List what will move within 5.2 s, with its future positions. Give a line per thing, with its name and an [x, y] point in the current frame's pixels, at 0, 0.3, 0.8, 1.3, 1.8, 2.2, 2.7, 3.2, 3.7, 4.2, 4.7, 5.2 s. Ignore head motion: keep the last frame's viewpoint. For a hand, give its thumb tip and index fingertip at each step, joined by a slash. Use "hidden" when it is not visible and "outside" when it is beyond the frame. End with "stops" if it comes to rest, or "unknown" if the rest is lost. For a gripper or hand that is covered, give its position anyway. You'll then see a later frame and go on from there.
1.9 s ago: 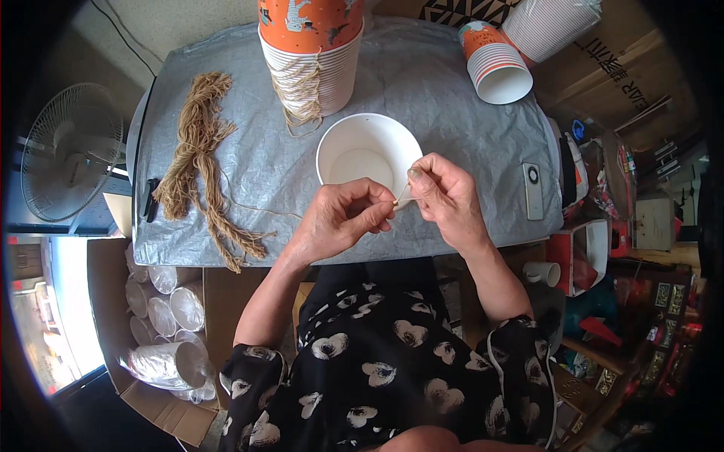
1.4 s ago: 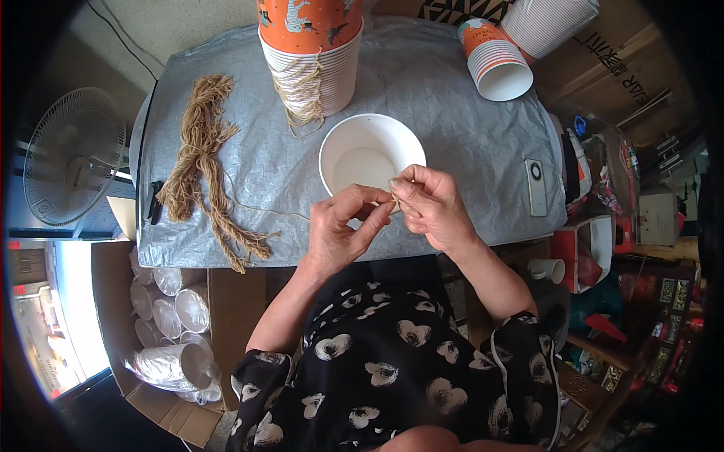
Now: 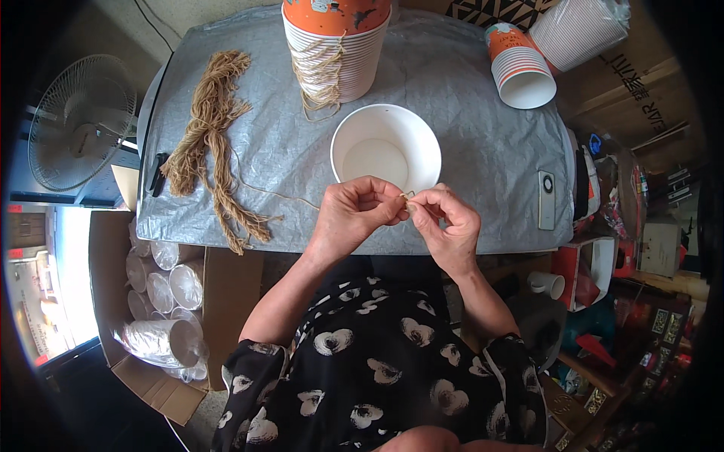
piece of jute twine: [407, 197] [410, 199] [412, 202] [406, 209] [409, 209] [407, 205] [410, 203] [409, 205] [419, 206] [424, 211] [435, 195] [441, 177]
left hand: [398, 198]/[400, 197] [405, 207]/[405, 202] [405, 211]/[406, 207] [399, 211]/[398, 209] [400, 213]/[394, 212] [403, 209]/[403, 207] [402, 208]/[409, 214] [398, 208]/[413, 208] [410, 214]/[417, 200] [418, 216]/[417, 211] [392, 207]/[394, 201] [402, 219]/[398, 200]
right hand: [409, 206]/[412, 201] [418, 200]/[416, 203] [425, 191]/[416, 194] [414, 207]/[407, 203] [422, 203]/[414, 200] [417, 203]/[410, 202] [420, 199]/[414, 198] [426, 194]/[420, 197] [435, 216]/[434, 216] [433, 210]/[432, 209] [480, 193]/[472, 193] [481, 197]/[477, 193]

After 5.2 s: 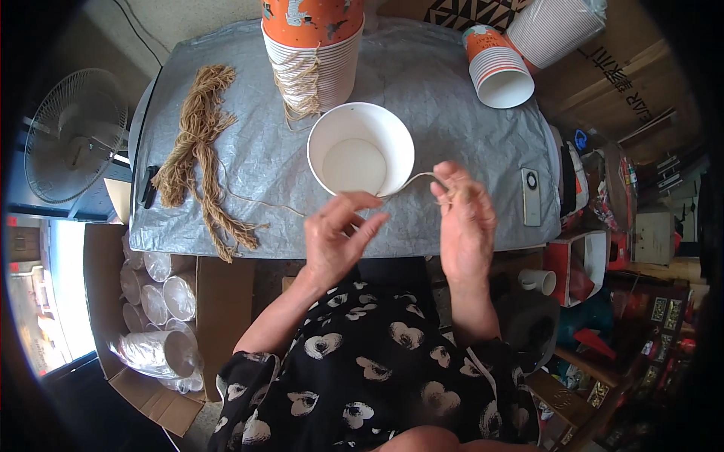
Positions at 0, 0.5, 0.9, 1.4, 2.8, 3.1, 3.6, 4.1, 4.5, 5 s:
orange paper bucket with white inside: [361, 150] [361, 150] [361, 150] [361, 150] [373, 146] [370, 148] [360, 169] [370, 174] [373, 174] [365, 153]
piece of jute twine: [416, 176] [419, 221] [402, 214] [383, 221] [416, 163] [423, 171] [349, 162] [369, 165] [371, 165] [354, 153]
left hand: [382, 220]/[378, 202] [382, 234]/[391, 232] [357, 224]/[355, 222] [377, 232]/[379, 225] [347, 198]/[345, 179] [335, 194]/[334, 181] [325, 226]/[331, 215] [337, 232]/[343, 222] [339, 230]/[344, 222] [343, 212]/[345, 200]
right hand: [457, 194]/[453, 190] [467, 208]/[460, 196] [460, 202]/[451, 202] [384, 230]/[381, 215] [444, 197]/[444, 183] [478, 319]/[472, 307] [367, 208]/[371, 208] [381, 215]/[386, 217] [381, 215]/[386, 215] [389, 208]/[372, 192]

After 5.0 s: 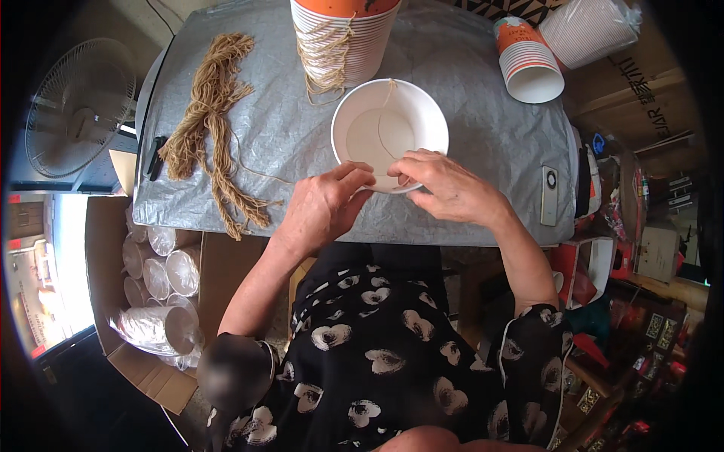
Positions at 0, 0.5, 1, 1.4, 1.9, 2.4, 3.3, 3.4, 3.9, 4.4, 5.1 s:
orange paper bucket with white inside: [389, 133] [385, 122] [386, 121] [389, 123] [394, 121] [392, 120] [401, 119] [398, 118] [396, 117] [399, 113] [395, 123]
piece of jute twine: [380, 133] [387, 126] [388, 127] [387, 129] [398, 137] [400, 157] [397, 166] [396, 169] [392, 172] [401, 160] [398, 166]
left hand: [364, 194]/[367, 182] [383, 181]/[391, 174] [389, 177]/[398, 169] [395, 179]/[395, 172] [410, 179]/[405, 178] [404, 170]/[410, 161] [387, 156]/[386, 144] [382, 158]/[383, 144] [387, 157]/[390, 140] [395, 165]/[396, 104] [382, 167]/[399, 134]
right hand: [412, 194]/[397, 175] [416, 173]/[409, 140] [400, 182]/[386, 180] [423, 174]/[430, 169] [420, 166]/[425, 165] [415, 169]/[420, 165] [415, 174]/[421, 168] [412, 177]/[418, 171] [399, 178]/[404, 174] [410, 156]/[412, 156] [407, 155]/[408, 161]

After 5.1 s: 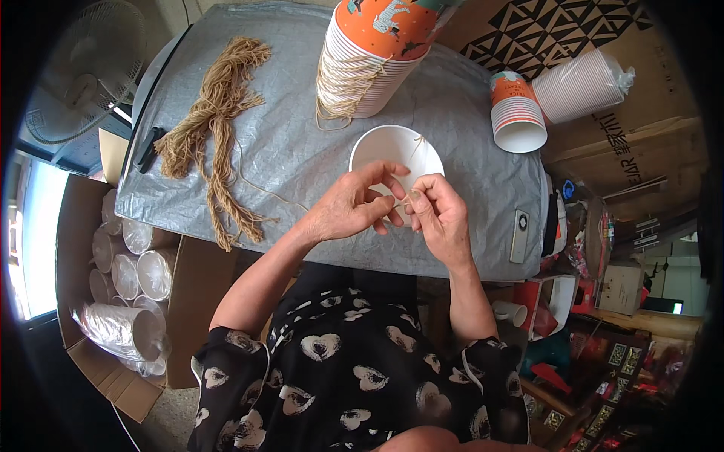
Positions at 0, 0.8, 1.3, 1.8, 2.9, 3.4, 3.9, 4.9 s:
orange paper bucket with white inside: [396, 160] [401, 164] [404, 165] [403, 170] [408, 166] [410, 166] [411, 167] [408, 173]
piece of jute twine: [402, 201] [418, 200] [425, 200] [416, 201] [422, 172] [402, 194] [402, 198] [409, 199]
left hand: [389, 200]/[405, 172] [413, 203]/[409, 217] [412, 208]/[409, 213] [401, 210]/[400, 210] [391, 198]/[389, 190] [393, 195]/[393, 193] [395, 199]/[396, 197] [398, 207]/[398, 205]
right hand: [412, 193]/[411, 197] [429, 197]/[429, 199] [435, 198]/[433, 202] [425, 190]/[420, 193] [420, 181]/[410, 182] [402, 209]/[409, 196] [408, 207]/[411, 202] [419, 194]/[411, 197]

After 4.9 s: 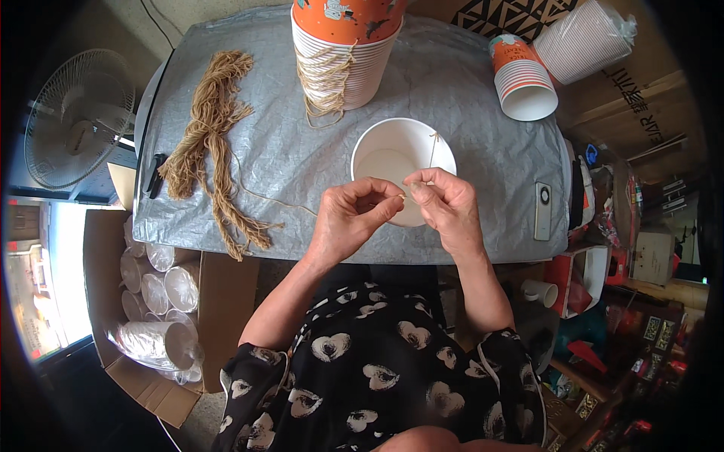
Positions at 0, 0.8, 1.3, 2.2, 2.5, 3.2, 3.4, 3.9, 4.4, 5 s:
orange paper bucket with white inside: [402, 162] [404, 165] [404, 169] [410, 168] [411, 166] [412, 165] [413, 165] [409, 169] [405, 164] [414, 145]
piece of jute twine: [406, 190] [405, 199] [403, 200] [409, 192] [405, 193] [405, 194] [406, 192] [403, 192] [433, 177] [346, 133]
left hand: [396, 200]/[396, 197] [397, 202]/[395, 201] [397, 204]/[392, 203] [396, 200]/[392, 200] [396, 198]/[392, 199] [393, 198]/[393, 180] [393, 198]/[394, 179] [392, 195]/[394, 197] [388, 215]/[389, 210] [353, 183]/[363, 175]
right hand: [415, 183]/[409, 186] [409, 199]/[406, 195] [405, 201]/[408, 201] [417, 187]/[412, 189] [413, 189]/[406, 188] [411, 184]/[406, 190] [413, 183]/[410, 186] [414, 198]/[417, 195] [473, 158]/[474, 158] [457, 210]/[495, 126]

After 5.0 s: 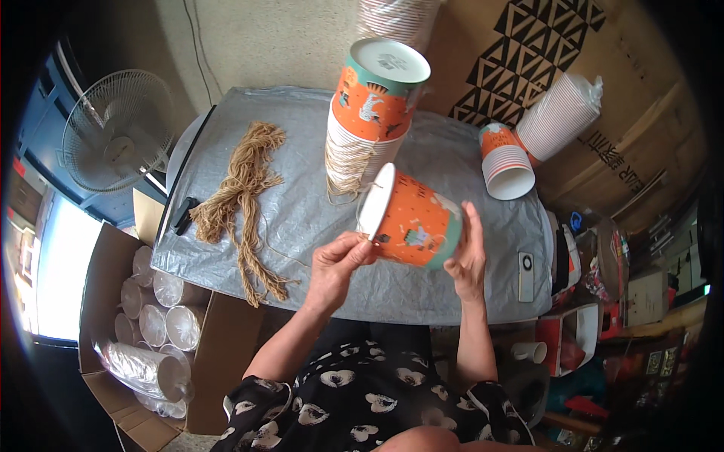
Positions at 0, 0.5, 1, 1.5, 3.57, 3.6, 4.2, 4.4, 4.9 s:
orange paper bucket with white inside: [412, 220] [442, 206] [471, 40] [393, 60] [364, 94] [369, 90] stops
piece of jute twine: [361, 209] [344, 209] [361, 83] [333, 82] [363, 153] stops
left hand: [366, 246]/[374, 241] [353, 228]/[364, 189] [321, 47]/[348, 37] [325, 69]/[332, 60] [329, 189]/[323, 184] [327, 194]/[317, 187] [349, 143]/[314, 112] [339, 153]/[295, 126] [341, 156]/[305, 133]
right hand: [443, 264]/[473, 203] [475, 248]/[484, 200] [525, 51]/[516, 1] [421, 49]/[394, 1] [391, 61]/[402, 29] [409, 51]/[419, 28] [386, 193]/[393, 180] stops

